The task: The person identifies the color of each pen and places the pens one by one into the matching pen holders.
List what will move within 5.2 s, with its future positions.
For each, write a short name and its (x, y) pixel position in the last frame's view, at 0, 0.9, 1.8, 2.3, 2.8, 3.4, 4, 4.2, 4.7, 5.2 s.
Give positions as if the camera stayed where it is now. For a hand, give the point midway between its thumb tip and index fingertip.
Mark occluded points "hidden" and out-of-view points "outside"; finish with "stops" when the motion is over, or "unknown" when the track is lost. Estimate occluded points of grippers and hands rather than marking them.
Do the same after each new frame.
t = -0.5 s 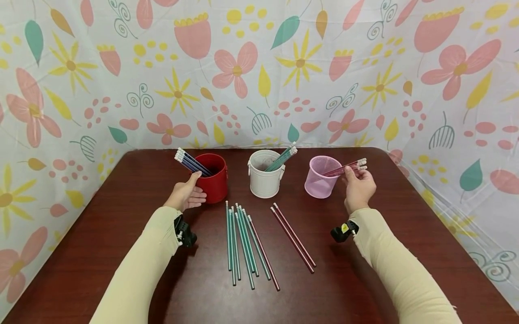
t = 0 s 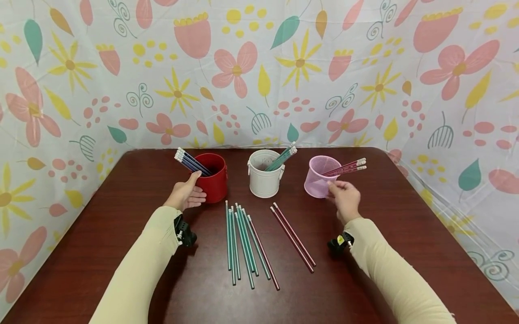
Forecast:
red pencil with white eraser: (294, 234) (294, 234) (294, 234) (287, 217) (289, 179) (327, 148) (366, 149) (367, 155) (354, 158) (343, 165)
right hand: (336, 184) (302, 233) (302, 233) (296, 216) (298, 178) (335, 142) (378, 143) (378, 147) (361, 151) (350, 165)

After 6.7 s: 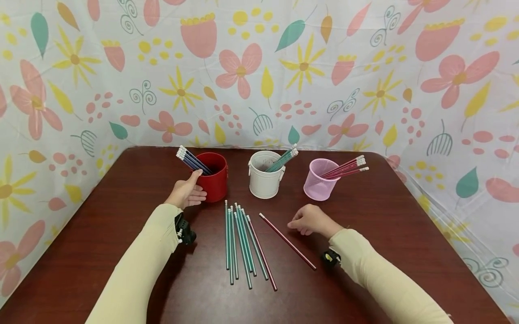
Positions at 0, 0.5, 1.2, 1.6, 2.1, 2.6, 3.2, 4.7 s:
red pencil with white eraser: (287, 240) (285, 238) (280, 239) (282, 221) (291, 190) (311, 167) (345, 153) (349, 170)
right hand: (300, 227) (287, 234) (281, 232) (280, 209) (296, 180) (324, 164) (362, 148) (363, 169)

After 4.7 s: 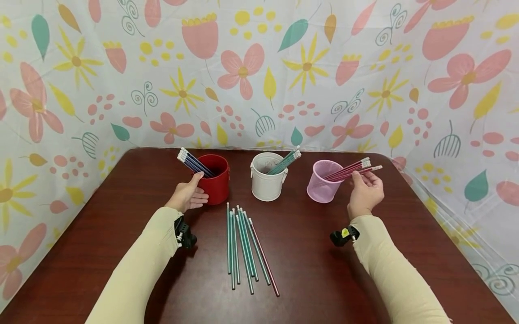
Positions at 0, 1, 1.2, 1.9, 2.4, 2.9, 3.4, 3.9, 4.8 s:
red pencil with white eraser: (264, 257) (264, 257) (264, 257) (264, 257) (264, 257) (264, 257) (263, 255) (262, 255) (264, 229)
right hand: (368, 171) (357, 175) (355, 174) (341, 184) (306, 200) (276, 242) (270, 243) (269, 243) (270, 220)

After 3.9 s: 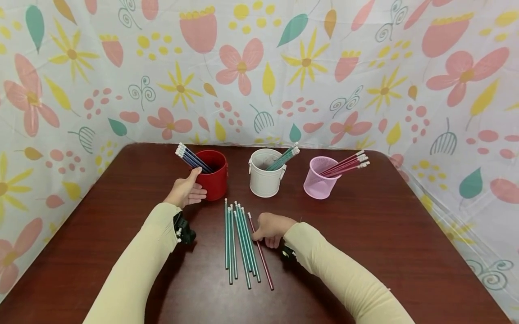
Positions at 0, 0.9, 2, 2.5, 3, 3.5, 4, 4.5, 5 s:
red pencil with white eraser: (260, 251) (263, 225) (314, 159) (350, 150) (362, 157) (357, 167) (351, 173) (348, 173) (346, 173)
right hand: (267, 240) (268, 217) (329, 150) (367, 142) (380, 151) (370, 164) (361, 170) (359, 168) (356, 171)

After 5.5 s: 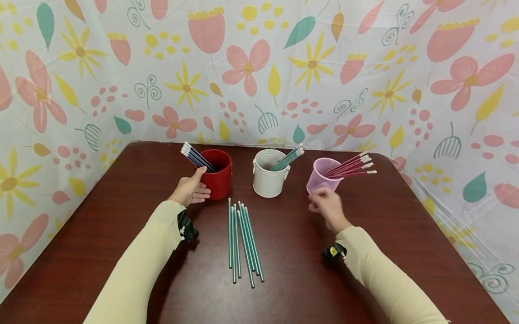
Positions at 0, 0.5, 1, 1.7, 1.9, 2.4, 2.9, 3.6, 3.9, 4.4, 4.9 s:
green pencil with white eraser: (255, 244) (255, 244) (258, 244) (257, 209) (264, 184) (292, 131) (283, 148) (285, 158) stops
right hand: (318, 197) (269, 238) (268, 236) (265, 208) (271, 182) (299, 132) (294, 142) (292, 168) (292, 203) (262, 235) (258, 236)

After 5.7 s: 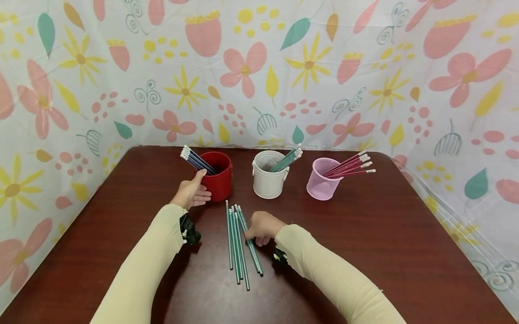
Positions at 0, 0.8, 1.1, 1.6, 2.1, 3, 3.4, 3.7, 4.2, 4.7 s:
green pencil with white eraser: (251, 240) (258, 179) (269, 138) (300, 107) (295, 134) (285, 155) stops
right hand: (261, 236) (263, 179) (274, 134) (308, 99) (301, 127) (287, 157) (290, 159) (294, 163) (269, 204) (255, 228)

